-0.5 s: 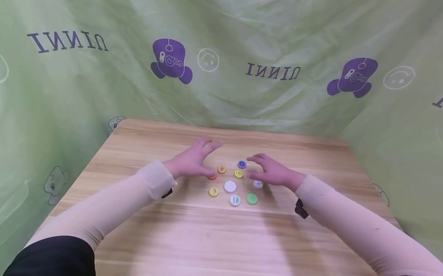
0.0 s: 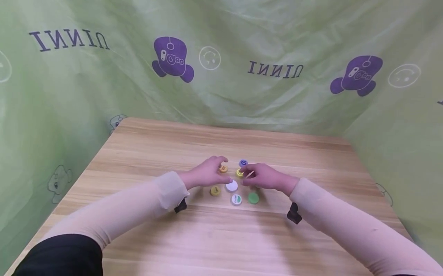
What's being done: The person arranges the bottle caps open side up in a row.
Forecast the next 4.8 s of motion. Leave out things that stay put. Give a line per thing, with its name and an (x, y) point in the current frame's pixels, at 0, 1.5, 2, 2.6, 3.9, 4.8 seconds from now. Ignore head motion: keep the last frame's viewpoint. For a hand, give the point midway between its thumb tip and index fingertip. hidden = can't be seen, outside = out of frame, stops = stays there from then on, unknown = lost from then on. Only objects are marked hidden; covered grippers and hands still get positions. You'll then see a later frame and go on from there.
large plain white bottle cap: (232, 186) (234, 184) (233, 175) (228, 159) (211, 142) (209, 151)
left hand: (230, 172) (229, 189) (232, 176) (226, 157) (205, 139) (208, 147)
right hand: (241, 179) (237, 189) (236, 180) (230, 161) (215, 141) (213, 152)

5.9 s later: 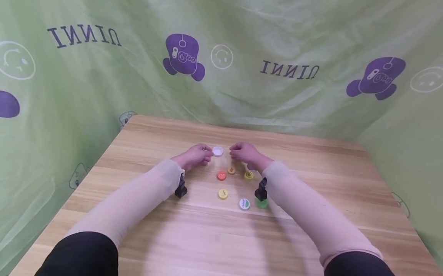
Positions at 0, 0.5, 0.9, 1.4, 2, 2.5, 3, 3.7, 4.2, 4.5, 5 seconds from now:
red bottle cap: (221, 176) (221, 176) (221, 175) (220, 175) (223, 163) (229, 153) (230, 143) (232, 152) (231, 152) (228, 152) (227, 153)
left hand: (212, 154) (219, 168) (217, 173) (219, 177) (221, 162) (227, 152) (227, 140) (233, 147) (229, 143) (224, 140) (225, 141)
right hand: (230, 153) (225, 173) (223, 179) (222, 179) (225, 165) (233, 153) (234, 141) (235, 152) stops

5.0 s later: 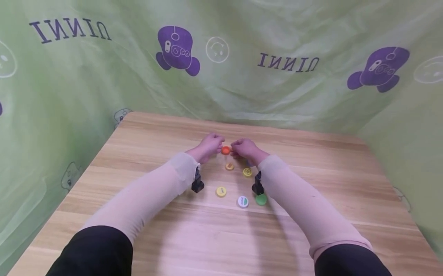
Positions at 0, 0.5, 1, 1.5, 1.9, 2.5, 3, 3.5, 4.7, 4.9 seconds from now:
blue bottle cap: (250, 162) (250, 162) (250, 162) (251, 162) (248, 152) (239, 146) (237, 152) (235, 151) stops
left hand: (223, 138) (227, 144) (244, 161) (246, 163) (246, 153) (238, 142) (236, 146) (231, 138) (225, 168) (226, 168)
right hand: (232, 147) (245, 148) (256, 163) (252, 166) (249, 156) (243, 146) (241, 152) (240, 152) (232, 169) (232, 169)

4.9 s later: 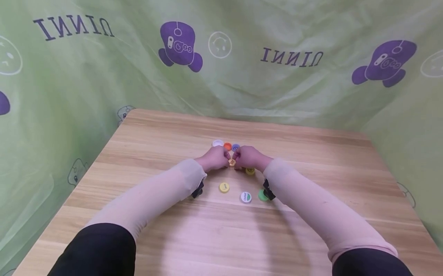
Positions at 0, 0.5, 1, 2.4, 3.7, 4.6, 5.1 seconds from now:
orange bottle cap: (232, 163) (232, 162) (233, 154) (244, 141) (245, 148) stops
left hand: (228, 164) (230, 163) (230, 155) (240, 135) (240, 136) (243, 161) (248, 171)
right hand: (235, 165) (234, 165) (234, 158) (248, 140) (249, 147) (252, 156) (255, 171)

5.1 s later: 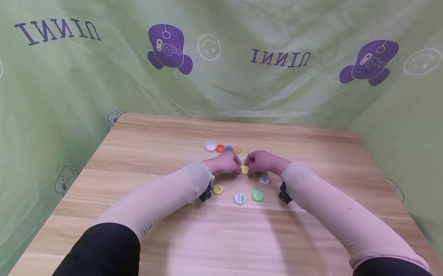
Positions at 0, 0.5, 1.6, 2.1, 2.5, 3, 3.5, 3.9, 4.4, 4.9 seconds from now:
yellow bottle cap with ring logo: (244, 169) (243, 166) (242, 144) (245, 145) (247, 148) stops
left hand: (241, 172) (241, 169) (240, 141) (244, 142) (247, 146) (242, 142) (237, 146) (246, 158) (258, 172) (260, 178)
right hand: (248, 171) (245, 170) (246, 145) (250, 144) (251, 147) (250, 148) (251, 148) (254, 151) (268, 165) (268, 178)

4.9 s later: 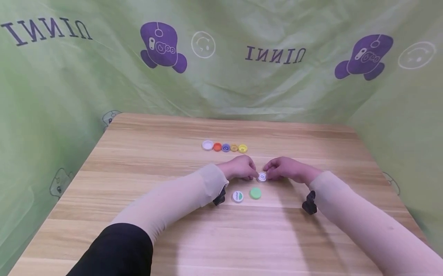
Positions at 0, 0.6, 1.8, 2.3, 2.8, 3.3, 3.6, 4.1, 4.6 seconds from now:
small white printed bottle cap: (262, 176) (261, 177) (258, 158) (254, 143) (253, 145) (254, 149) stops
left hand: (258, 176) (258, 179) (255, 159) (251, 142) (252, 141) (255, 146) (252, 141) (243, 137) (229, 144)
right hand: (265, 175) (263, 180) (261, 161) (258, 146) (256, 143) (257, 148) (256, 147) (255, 147) (255, 153)

